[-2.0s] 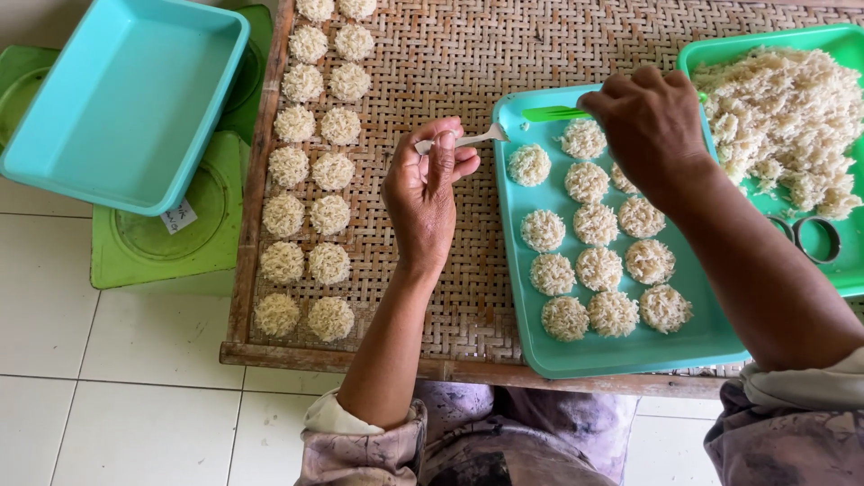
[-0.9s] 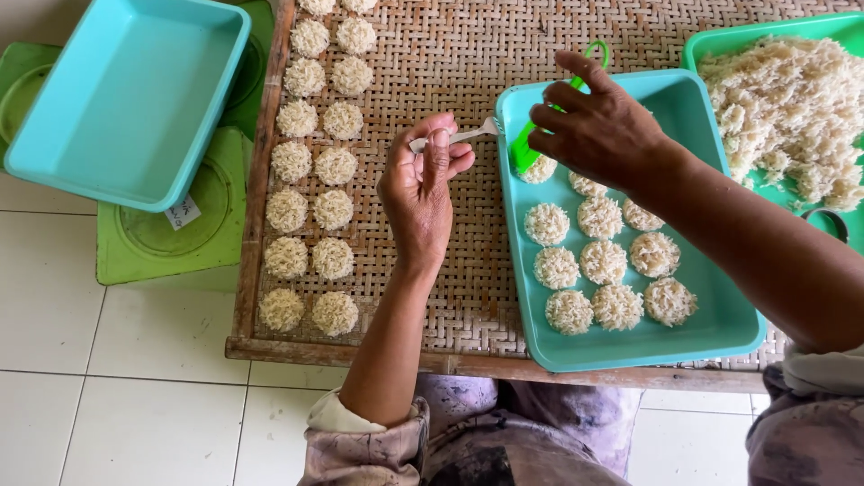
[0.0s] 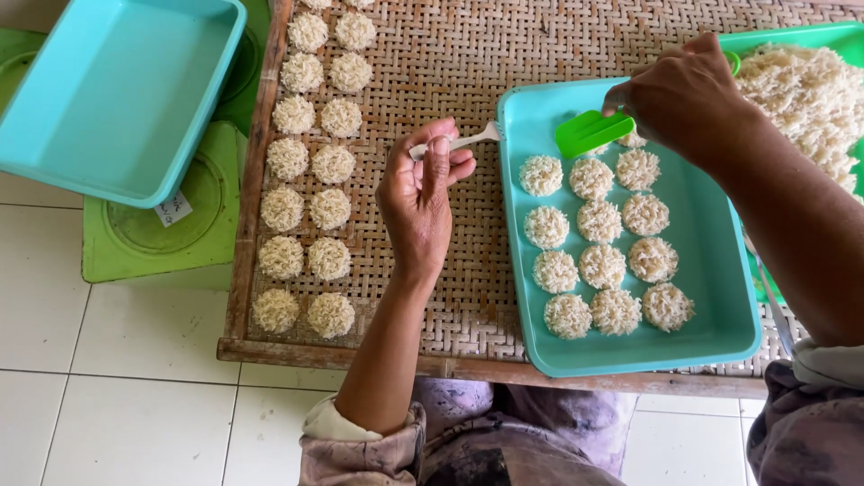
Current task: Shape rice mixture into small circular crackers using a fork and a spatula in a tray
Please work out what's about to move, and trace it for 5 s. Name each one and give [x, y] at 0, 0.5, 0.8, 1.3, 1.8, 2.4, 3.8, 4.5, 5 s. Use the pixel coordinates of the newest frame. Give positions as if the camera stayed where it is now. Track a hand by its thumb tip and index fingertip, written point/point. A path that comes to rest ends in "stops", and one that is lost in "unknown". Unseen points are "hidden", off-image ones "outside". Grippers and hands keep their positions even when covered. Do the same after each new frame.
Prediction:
metal fork: [458, 142] [427, 153] [335, 181] [222, 328] [268, 361] [325, 368] [288, 391] [308, 385] [353, 328]
green plastic spatula: [621, 123] [583, 167] [614, 154] [451, 239] [425, 273] [419, 265] [434, 277] [390, 272] [647, 190]
round rice cracker: [541, 174] [538, 192] [549, 182] [375, 301] [364, 326] [367, 321] [385, 311] stops
left hand: [445, 150]/[448, 130] [403, 172]/[405, 145] [301, 204]/[303, 178] [166, 383]/[187, 349] [228, 398]/[248, 372] [290, 391]/[312, 370] [240, 427]/[266, 401] [261, 416]/[288, 393] [301, 362]/[317, 339]
right hand: [635, 98]/[612, 101] [584, 155]/[574, 155] [625, 148]/[604, 144] [453, 227]/[435, 232] [422, 260]/[415, 268] [414, 250]/[407, 256] [444, 264]/[428, 263] [409, 278]/[379, 287] [666, 212]/[651, 173]

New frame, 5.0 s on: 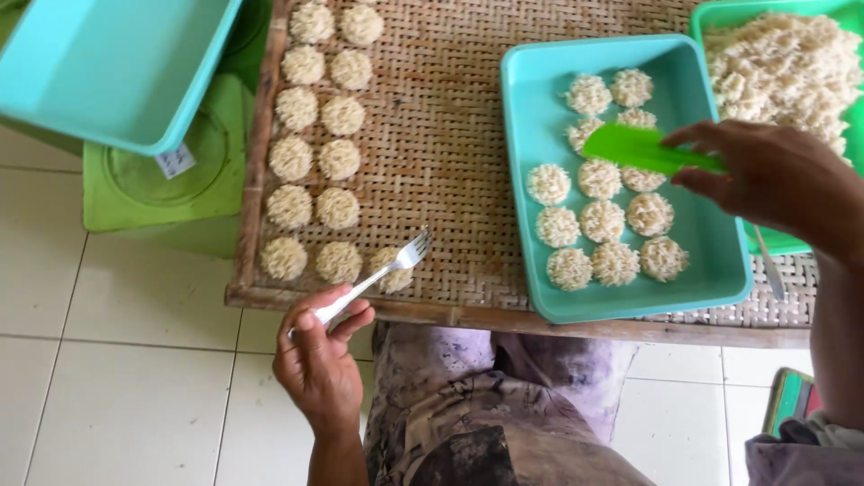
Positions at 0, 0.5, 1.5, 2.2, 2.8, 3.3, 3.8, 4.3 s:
metal fork: [365, 285] [390, 267] [407, 265] [412, 270] stops
green plastic spatula: [668, 157] [615, 196] [599, 68] [568, 73] [544, 87] [600, 132] [594, 78] [588, 144]
round rice cracker: [548, 184] [556, 185] [534, 103] [539, 106] [543, 105] [548, 96] stops
left hand: [311, 317]/[327, 294] [336, 293]/[357, 273] [351, 290]/[377, 274] [354, 295]/[381, 282] stops
right hand: [686, 180]/[674, 139] [657, 190]/[645, 201] [636, 72]/[618, 64] [599, 62]/[575, 59] [586, 60]/[561, 66] [647, 131]/[619, 128] [621, 76]/[601, 69] [627, 148]/[602, 130]

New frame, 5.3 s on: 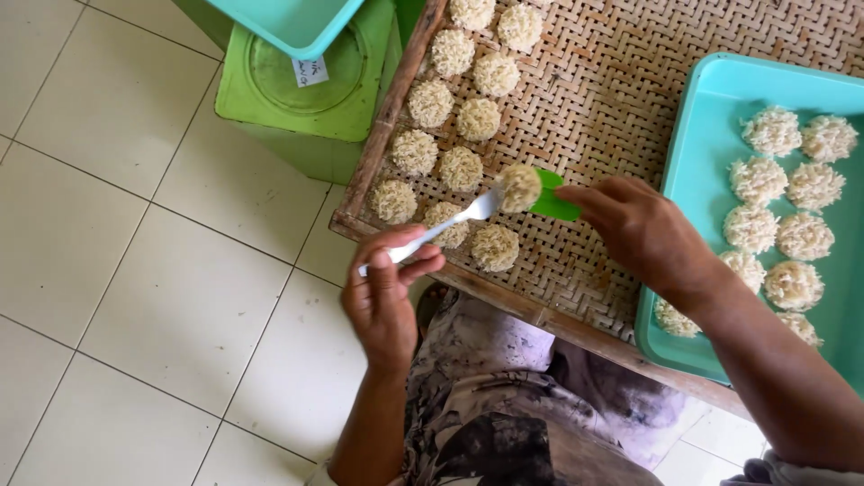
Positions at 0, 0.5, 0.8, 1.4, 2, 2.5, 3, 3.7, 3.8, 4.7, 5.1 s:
metal fork: [435, 231] [470, 230] [473, 237] [390, 252] [437, 244] [464, 243] [461, 240] [469, 240] [470, 238] [477, 243] [484, 240]
green plastic spatula: [562, 200] [556, 201] [592, 179] [559, 171] [792, 233] [743, 277] [740, 231] [769, 96] [726, 108] [750, 105] [745, 103]
round rice cracker: [517, 188] [503, 194] [495, 191] stops
round rice cracker: [667, 258] [667, 258] [667, 258] [667, 258] [667, 258] [671, 242] [695, 162] [730, 132] stops
left hand: [386, 252]/[408, 233] [431, 242]/[462, 232] [441, 249]/[460, 234] [347, 276]/[368, 257] [383, 270]/[406, 250] [410, 264]/[434, 247] [411, 260]/[431, 244] [419, 256]/[439, 242] [416, 257]/[439, 243] [430, 260]/[449, 245] [433, 256]/[456, 243]
right hand: [587, 212]/[559, 191] [577, 203]/[557, 188] [620, 189]/[602, 160] [595, 172]/[562, 158] [841, 262]/[822, 224] [800, 294]/[785, 300] [796, 239]/[750, 229] [825, 95]/[784, 86] [797, 99]/[750, 92] [790, 116]/[762, 92] [805, 107]/[766, 89]

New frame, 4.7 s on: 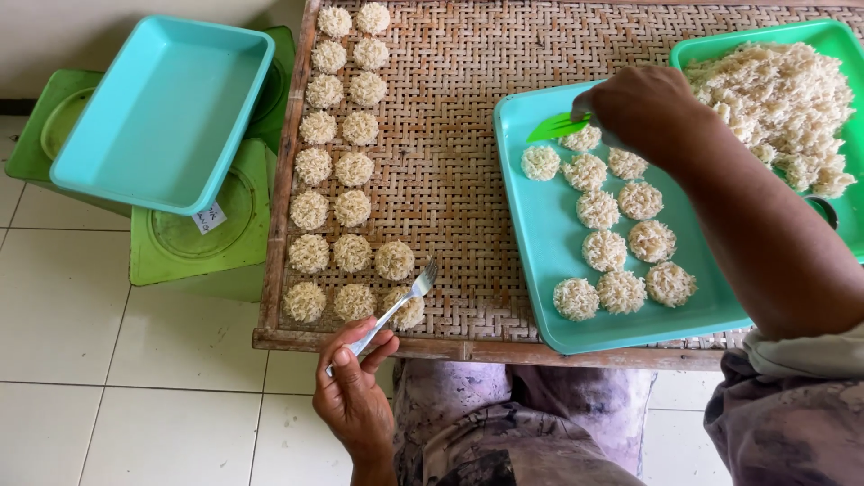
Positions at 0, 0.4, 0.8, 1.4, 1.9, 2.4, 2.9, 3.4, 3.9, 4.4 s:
metal fork: [385, 319] [390, 314] [395, 313] [406, 303] [419, 298] [411, 302] [372, 305] [283, 297] [376, 263] [374, 265]
green plastic spatula: [575, 121] [571, 122] [594, 127] [610, 137] [605, 133] [606, 108] [575, 160] [571, 154] [433, 220] [473, 202]
round rice cracker: [540, 162] [540, 162] [540, 162] [540, 162] [538, 130] [528, 140] [535, 130] [524, 123] [394, 216] [396, 209]
left hand: [346, 350]/[360, 330] [346, 346]/[366, 325] [353, 344]/[372, 323] [367, 333]/[384, 311] [378, 329]/[398, 307] [373, 330]/[393, 308] [334, 341]/[349, 318] [239, 344]/[253, 314] [353, 282]/[372, 264] [344, 283]/[360, 265]
right hand: [606, 121]/[579, 109] [613, 111]/[581, 107] [627, 112]/[600, 112] [654, 133]/[617, 125] [645, 115]/[602, 108] [648, 100]/[611, 86] [602, 185]/[585, 161] [586, 166]/[570, 142] [460, 230]/[430, 212] [501, 201]/[466, 184]

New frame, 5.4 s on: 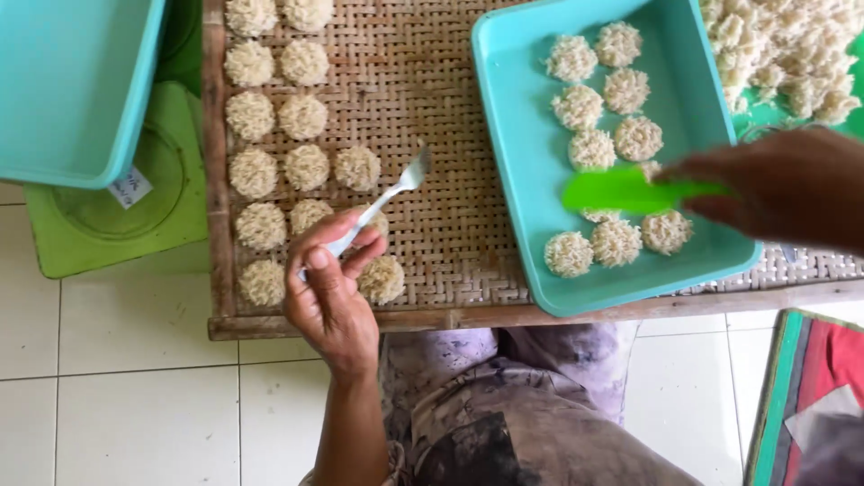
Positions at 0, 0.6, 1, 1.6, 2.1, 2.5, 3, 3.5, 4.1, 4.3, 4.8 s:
metal fork: [366, 217] [398, 213] [402, 212] [437, 198] [448, 174] [461, 136] [470, 129] [473, 132] [470, 126] stops
green plastic spatula: [653, 192] [581, 179] [627, 172] [589, 58] [579, 98] [598, 86] [573, 112] [607, 122] [586, 124] [565, 120] [603, 106]
round rice cracker: [568, 254] [553, 188] [551, 188] [551, 188] [537, 130] [541, 120] [542, 125] [535, 135] [535, 135] [532, 140] [524, 144]
left hand: [324, 254]/[335, 224] [353, 251]/[372, 225] [361, 243]/[380, 220] [394, 227]/[417, 204] [412, 198]/[432, 177] [430, 153]/[446, 131] [444, 142]/[455, 124] [450, 140]/[464, 126] [449, 135]/[462, 117] [449, 131]/[459, 114] [451, 128]/[463, 114]
right hand: [701, 210]/[665, 180] [637, 181]/[587, 173] [664, 166]/[642, 161] [631, 71]/[615, 72] [606, 98]/[588, 93] [622, 94]/[613, 93] [603, 119]/[579, 110] [647, 140]/[651, 129] [618, 132]/[607, 132] [608, 121]/[576, 110] [645, 101]/[610, 91]

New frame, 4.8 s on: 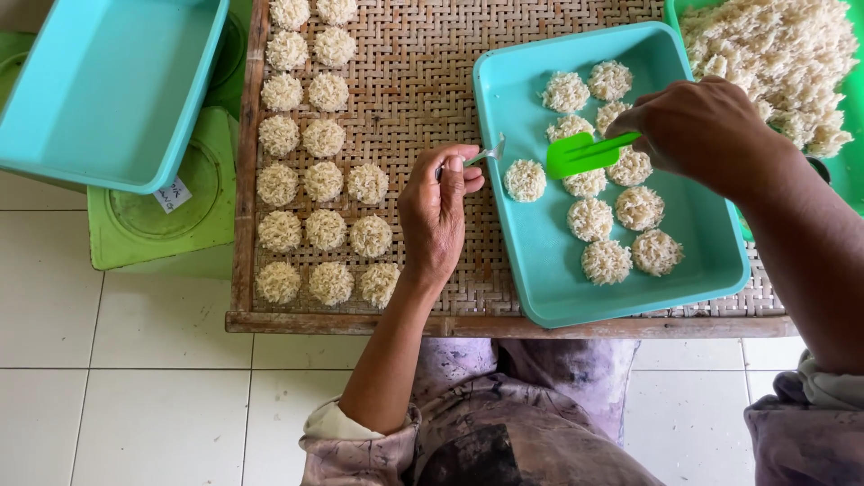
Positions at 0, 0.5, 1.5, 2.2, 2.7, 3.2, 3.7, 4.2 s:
metal fork: [471, 159] [416, 156] [330, 171] [359, 175] [309, 189] [305, 195] [316, 175] [391, 172]
green plastic spatula: [607, 146] [596, 175] [439, 137] [457, 129] [453, 102] [432, 99] [617, 32] [592, 60]
round rice cracker: [525, 180] [535, 197] [381, 142] [368, 155] [370, 148] stops
left hand: [458, 163]/[470, 151] [384, 172]/[402, 151] [307, 199]/[316, 171] [341, 190]/[349, 172] [281, 213]/[294, 187] [282, 214]/[291, 192] [283, 199]/[295, 177] [361, 195]/[374, 172]
right hand: [647, 143]/[615, 133] [612, 181]/[588, 168] [459, 139]/[436, 127] [478, 128]/[463, 114] [471, 91]/[453, 84] [460, 83]/[435, 83] [660, 35]/[662, 56] [634, 42]/[615, 45]

